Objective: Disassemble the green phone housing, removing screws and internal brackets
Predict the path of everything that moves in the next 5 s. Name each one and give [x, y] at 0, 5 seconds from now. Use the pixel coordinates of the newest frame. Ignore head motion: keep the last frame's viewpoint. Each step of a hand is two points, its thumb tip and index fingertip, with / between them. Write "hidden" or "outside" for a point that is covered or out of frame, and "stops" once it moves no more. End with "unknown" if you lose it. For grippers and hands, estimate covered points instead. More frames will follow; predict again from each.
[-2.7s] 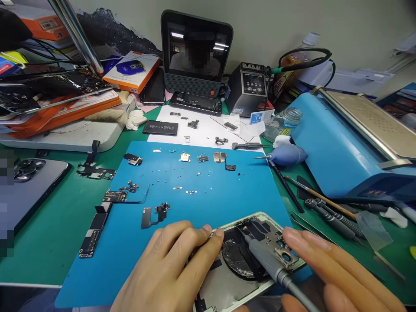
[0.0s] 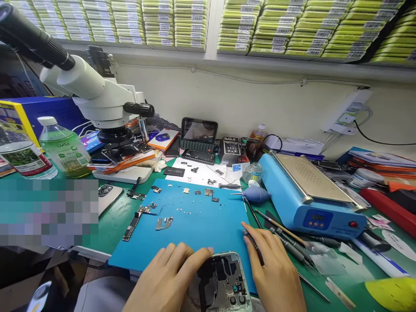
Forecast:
green phone housing: [214, 284] [206, 269]
left hand: [214, 311]/[210, 248] [175, 278]/[183, 255]
right hand: [247, 238]/[242, 224] [219, 297]/[209, 235]

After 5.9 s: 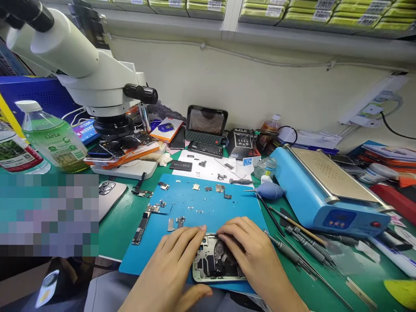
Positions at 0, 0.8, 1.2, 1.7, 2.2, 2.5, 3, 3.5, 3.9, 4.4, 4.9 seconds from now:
green phone housing: [222, 257] [220, 259] [222, 258] [229, 259] [231, 257] [231, 255] [232, 253] [227, 254] stops
gray precision screwdriver: [286, 250] [286, 250] [286, 250] [297, 244] [310, 237] [243, 222] [247, 220] [241, 230] [237, 228] stops
left hand: [203, 280]/[208, 228] [212, 274]/[213, 237] [217, 276]/[211, 238] [217, 277]/[213, 239] [223, 278]/[214, 237] [231, 275]/[219, 234] [211, 246]/[218, 235] [212, 244]/[216, 235] [211, 243]/[216, 233] [206, 242]/[216, 234] [207, 244]/[216, 234]
right hand: [224, 230]/[218, 235] [223, 235]/[216, 237] [224, 231]/[220, 235] [257, 228]/[250, 220] [289, 234]/[289, 226] [244, 219]/[239, 212] [246, 218]/[244, 211] [242, 223]/[248, 210] [236, 221]/[242, 209] [239, 221]/[245, 209] [235, 222]/[242, 209]

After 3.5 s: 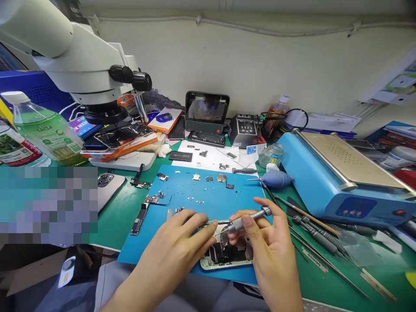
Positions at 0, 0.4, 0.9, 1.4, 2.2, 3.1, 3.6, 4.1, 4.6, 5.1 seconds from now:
green phone housing: [229, 245] [227, 245] [228, 245] [226, 245] [226, 245] [236, 237] [235, 234] [236, 233] [232, 233] [232, 233]
gray precision screwdriver: [244, 221] [239, 219] [241, 219] [237, 219] [237, 219] [247, 239] [244, 240] [240, 239] [231, 235] [231, 234]
left hand: [213, 236]/[218, 226] [211, 234]/[218, 224] [207, 233]/[218, 225] [208, 235]/[218, 225] [207, 235]/[219, 225] [228, 260]/[218, 224] stops
right hand: [244, 213]/[252, 200] [239, 211]/[245, 198] [241, 211]/[248, 198] [237, 213]/[245, 199] [238, 213]/[245, 198] [246, 243]/[246, 224] [243, 245]/[242, 223] [240, 244]/[236, 224] [235, 244]/[238, 225] [234, 240]/[236, 222]

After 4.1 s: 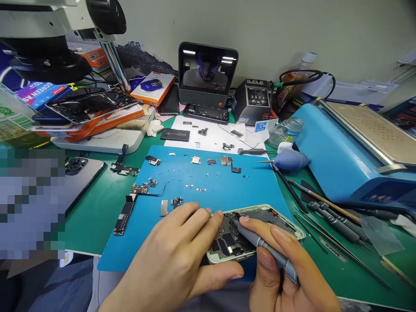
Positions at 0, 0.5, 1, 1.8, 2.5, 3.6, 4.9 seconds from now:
green phone housing: [254, 232] [248, 230] [247, 231] [245, 232] [248, 232] [249, 242] [250, 249]
gray precision screwdriver: [263, 245] [254, 242] [255, 243] [257, 246] [257, 243] [249, 223] [267, 219]
left hand: [252, 273]/[225, 226] [249, 270]/[226, 220] [249, 268]/[226, 219] [241, 264]/[226, 216] [240, 259]/[226, 219] [244, 280]/[220, 232] [223, 236]/[247, 232]
right hand: [257, 244]/[259, 225] [251, 244]/[270, 235] [249, 240]/[269, 232] [254, 239]/[275, 232] [253, 237]/[273, 241] [251, 231]/[242, 208] [283, 215]/[284, 183]

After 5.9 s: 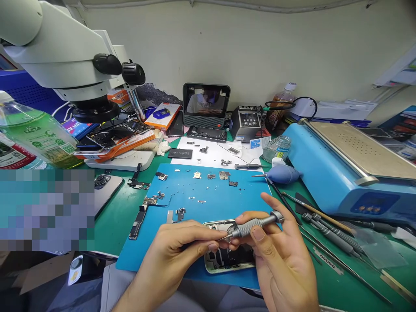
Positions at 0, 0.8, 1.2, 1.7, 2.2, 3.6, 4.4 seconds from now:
green phone housing: [235, 249] [236, 245] [239, 245] [243, 233] [245, 233] [240, 231] [241, 231]
gray precision screwdriver: [252, 226] [276, 216] [260, 242] [245, 244] [261, 243] [245, 243] [244, 242]
left hand: [217, 240]/[232, 233] [205, 225]/[207, 226] [218, 277]/[210, 246] [229, 261]/[210, 231] [229, 252]/[223, 228] [230, 253]/[214, 219] [230, 252]/[215, 214]
right hand: [261, 224]/[263, 197] [292, 214]/[288, 194] [258, 241]/[252, 229] [246, 247]/[238, 233] [262, 243]/[260, 225] [244, 241]/[235, 227] [243, 239]/[235, 224]

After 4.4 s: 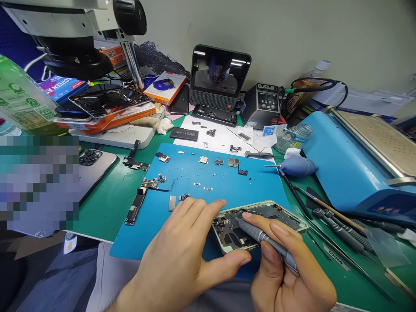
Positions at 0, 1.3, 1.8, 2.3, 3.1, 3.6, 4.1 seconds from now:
gray precision screwdriver: [265, 240] [265, 237] [265, 238] [263, 238] [255, 240] [251, 239] hidden
left hand: [246, 249]/[227, 205] [241, 244]/[236, 220] [240, 245]/[234, 215] [242, 244]/[230, 211] [243, 248]/[231, 219] stops
right hand: [260, 235]/[256, 221] [249, 232]/[261, 215] [248, 231]/[258, 216] [249, 235]/[267, 216] [254, 243]/[271, 226] [258, 241]/[272, 230] unknown

